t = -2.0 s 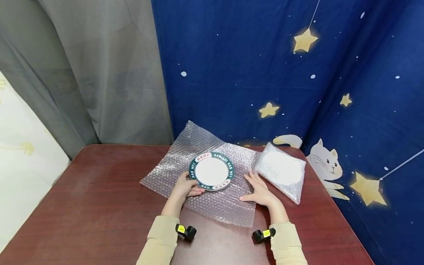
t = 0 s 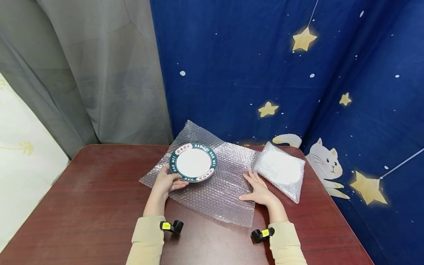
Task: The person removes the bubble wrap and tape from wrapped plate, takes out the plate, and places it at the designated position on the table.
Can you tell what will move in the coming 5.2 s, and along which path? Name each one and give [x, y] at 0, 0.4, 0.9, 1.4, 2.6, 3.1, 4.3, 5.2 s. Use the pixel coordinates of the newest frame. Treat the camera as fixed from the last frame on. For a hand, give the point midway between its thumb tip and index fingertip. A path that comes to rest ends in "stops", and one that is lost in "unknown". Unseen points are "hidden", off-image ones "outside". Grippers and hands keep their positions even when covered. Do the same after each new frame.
white plate with green lettered rim: [193, 163] [185, 160] [175, 158] [165, 156] [140, 158] [131, 161] [119, 167] [116, 170]
left hand: [169, 170] [162, 169] [153, 168] [143, 167] [121, 173] [112, 177] [103, 185] [102, 188]

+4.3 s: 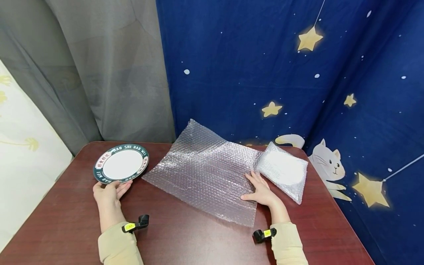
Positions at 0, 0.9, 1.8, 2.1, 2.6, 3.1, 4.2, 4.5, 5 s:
left hand: [106, 182] [106, 185] [105, 185] [104, 185] [100, 184] [99, 184] [118, 168] [135, 162] [160, 160]

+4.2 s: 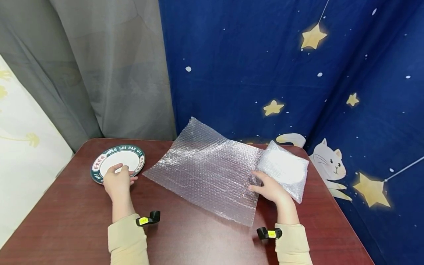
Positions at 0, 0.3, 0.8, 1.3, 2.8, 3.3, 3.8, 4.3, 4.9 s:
left hand: [118, 165] [136, 159] [160, 158] [176, 159] [222, 166] [240, 169] [247, 171] [257, 172] [265, 174]
right hand: [248, 180] [251, 177] [261, 174] [275, 172] [309, 175] [311, 174] [310, 173] stops

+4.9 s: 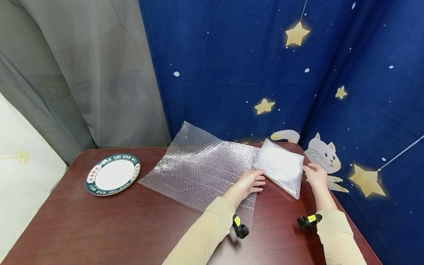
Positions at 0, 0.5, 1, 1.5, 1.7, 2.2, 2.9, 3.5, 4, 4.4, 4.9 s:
bubble-wrapped white plate package: [280, 166] [280, 166] [280, 166] [280, 166] [280, 166] [280, 166] [283, 166] [290, 165] stops
left hand: [261, 173] [265, 174] [267, 176] [268, 175] [270, 175] [270, 175] [271, 173] [274, 172] [275, 174] [276, 175] [272, 176]
right hand: [304, 166] [304, 168] [299, 171] [297, 174] [297, 174] [296, 176] [300, 177] [306, 178] stops

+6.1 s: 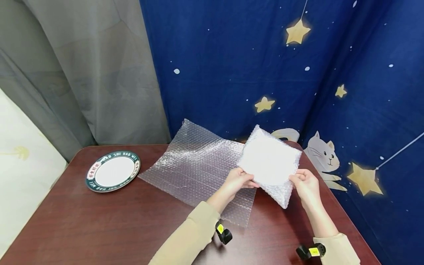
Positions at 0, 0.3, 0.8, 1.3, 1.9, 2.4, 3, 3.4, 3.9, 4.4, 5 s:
bubble-wrapped white plate package: [269, 163] [262, 163] [250, 164] [238, 166] [225, 167] [216, 168] [212, 168] stops
left hand: [250, 177] [244, 178] [230, 180] [219, 183] [207, 183] [198, 184] [194, 181] [189, 180] [187, 175] [186, 172] [187, 170]
right hand: [288, 175] [282, 175] [270, 175] [258, 175] [245, 175] [235, 176] [230, 176] [227, 175] stops

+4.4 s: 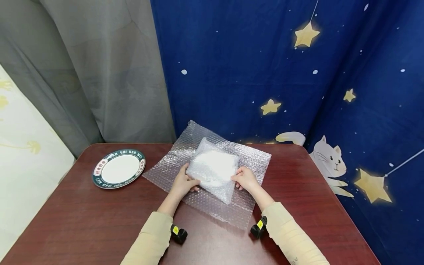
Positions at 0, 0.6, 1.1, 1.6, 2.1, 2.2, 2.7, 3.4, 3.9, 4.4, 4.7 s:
right hand: [230, 177] [229, 177] [231, 172] [223, 166] [209, 165] [208, 163] [201, 162] [201, 166] [201, 168] stops

